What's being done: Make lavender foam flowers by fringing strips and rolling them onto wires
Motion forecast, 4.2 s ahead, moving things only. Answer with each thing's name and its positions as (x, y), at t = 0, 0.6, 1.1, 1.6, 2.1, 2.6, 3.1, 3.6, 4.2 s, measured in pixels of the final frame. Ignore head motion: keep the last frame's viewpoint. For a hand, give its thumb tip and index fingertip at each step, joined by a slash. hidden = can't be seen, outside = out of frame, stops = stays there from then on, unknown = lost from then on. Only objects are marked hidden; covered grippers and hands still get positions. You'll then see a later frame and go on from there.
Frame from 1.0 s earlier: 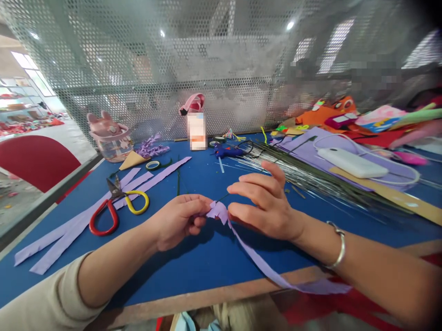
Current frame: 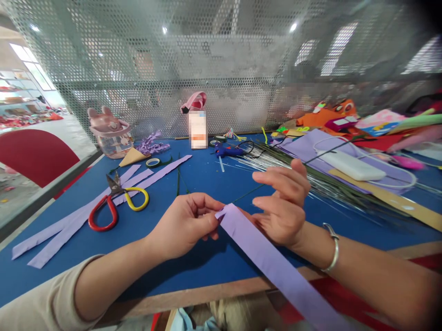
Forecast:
fringed lavender foam strip on green wire: (266, 256) (262, 229) (260, 230) (266, 233) (265, 234) (264, 225) (268, 225) (279, 237) (257, 239)
left hand: (228, 216)/(226, 216) (216, 195)/(212, 191) (215, 201)/(212, 196) (227, 209)/(226, 201) (226, 205)/(217, 206) (216, 203)/(216, 203) (222, 202)/(221, 189) (228, 216)/(227, 211) (229, 214)/(227, 212)
right hand: (236, 205)/(246, 205) (233, 190)/(236, 194) (230, 208)/(221, 210) (235, 214)/(229, 215) (232, 209)/(227, 210) (234, 188)/(226, 210) (248, 189)/(225, 221) (242, 235)/(234, 235) (224, 213)/(228, 210)

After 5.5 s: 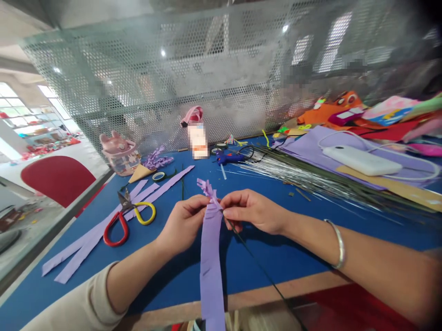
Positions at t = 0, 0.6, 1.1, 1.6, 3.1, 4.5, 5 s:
blue hot glue gun: (229, 157) (229, 157) (229, 157) (229, 157) (229, 157) (247, 181) (239, 197)
fringed lavender foam strip on green wire: (211, 248) (239, 255) (189, 222) (192, 233) (235, 239) (206, 247) (206, 246)
left hand: (218, 205)/(219, 209) (226, 209)/(223, 214) (216, 194)/(217, 198) (217, 195)/(214, 196) (203, 206)/(210, 206) (203, 216)/(208, 218) (204, 216)/(208, 217)
right hand: (222, 213)/(220, 214) (227, 198)/(219, 197) (215, 188)/(215, 195) (213, 191)/(219, 196) (201, 208)/(208, 211) (251, 188)/(252, 192) (240, 202)/(241, 205)

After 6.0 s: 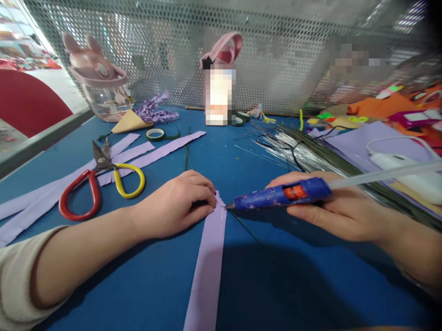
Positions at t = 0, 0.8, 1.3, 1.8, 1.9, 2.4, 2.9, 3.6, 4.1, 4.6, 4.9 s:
blue hot glue gun: (283, 195) (248, 133) (260, 132) stops
fringed lavender foam strip on green wire: (210, 253) (215, 232) (233, 273) (272, 262) (272, 264) (295, 296) (331, 310) (347, 317) (348, 329) outside (318, 319)
left hand: (214, 207)/(215, 210) (212, 202)/(228, 183) (220, 196)/(221, 196) (236, 115)/(234, 135) (224, 136)/(228, 154) (278, 206)/(257, 196) (261, 220)/(279, 232) (282, 207)/(267, 199) (274, 228)/(271, 221) unknown
right hand: (286, 209)/(267, 198) (261, 135)/(246, 122) (338, 223)/(291, 221) (286, 188)/(263, 196) (297, 186)/(267, 193) (277, 210)/(252, 203) (278, 213)/(297, 194) (313, 211)/(326, 205) (292, 231)/(306, 199) (300, 217)/(327, 190) (287, 220)/(281, 194)

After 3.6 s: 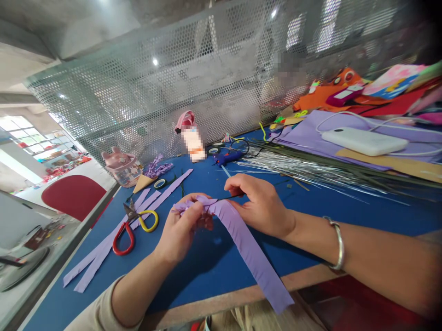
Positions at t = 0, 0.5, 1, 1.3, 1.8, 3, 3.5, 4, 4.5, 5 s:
fringed lavender foam strip on green wire: (245, 241) (250, 247) (246, 246) (249, 254) (246, 250) (240, 240) (244, 230) (244, 226) (252, 221) (236, 250)
left hand: (199, 201)/(209, 201) (207, 212)/(211, 210) (179, 204)/(207, 184) (212, 209)/(214, 212) (213, 212)/(214, 213) (205, 204)/(208, 205) (214, 215)/(213, 205) (207, 203)/(206, 200) (211, 211)/(213, 208) (185, 229)/(210, 223)
right hand: (221, 198)/(227, 194) (221, 211)/(220, 194) (223, 204)/(221, 188) (219, 207)/(215, 196) (223, 209)/(220, 203) (222, 207)/(220, 197) (217, 205)/(220, 188) (220, 203)/(222, 185) (218, 204)/(221, 183) (231, 170)/(236, 173)

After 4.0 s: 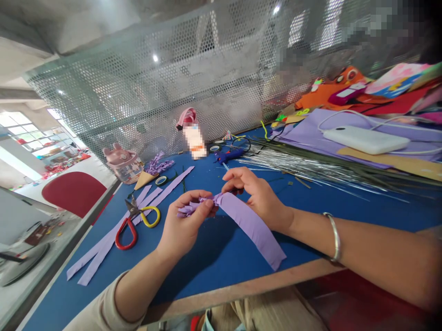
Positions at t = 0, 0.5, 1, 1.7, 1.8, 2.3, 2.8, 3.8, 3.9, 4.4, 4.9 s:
blue hot glue gun: (229, 154) (229, 154) (229, 154) (224, 155) (225, 151) (234, 185) (236, 188) (236, 191) (239, 193) (234, 153) (220, 156)
fringed lavender foam strip on green wire: (247, 221) (255, 216) (238, 245) (232, 239) (234, 240) (226, 242) (222, 238) (222, 239) (223, 240) (217, 226) (218, 232)
left hand: (211, 199)/(210, 196) (214, 207)/(216, 203) (188, 225)/(213, 219) (194, 213)/(207, 218) (195, 213)/(208, 220) (199, 220)/(213, 217) (200, 219)/(214, 218) (200, 218)/(213, 219) (200, 219)/(213, 219) (198, 220)/(214, 219) (197, 211)/(206, 203)
right hand: (224, 199)/(225, 181) (221, 199)/(224, 179) (233, 167)/(239, 170) (231, 160)/(226, 154) (231, 155)/(226, 149) (239, 188)/(241, 193) (237, 194)/(239, 195) (237, 196)/(238, 196) (241, 198)/(239, 197) (240, 161)/(233, 151) (229, 155)/(218, 146)

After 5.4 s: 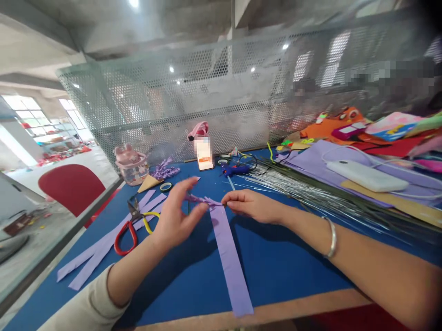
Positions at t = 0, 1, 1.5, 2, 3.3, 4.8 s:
fringed lavender foam strip on green wire: (227, 248) (276, 251) (262, 218) (273, 236) (208, 225) (242, 266)
left hand: (197, 197)/(196, 180) (215, 210)/(212, 211) (213, 219)/(221, 222) (214, 217)/(220, 212) (201, 198)/(206, 201) (237, 225)/(233, 233)
right hand: (223, 206)/(221, 209) (228, 214)/(228, 207) (229, 209)/(233, 197) (237, 210)/(240, 212) (220, 203)/(219, 219) (228, 215)/(236, 211)

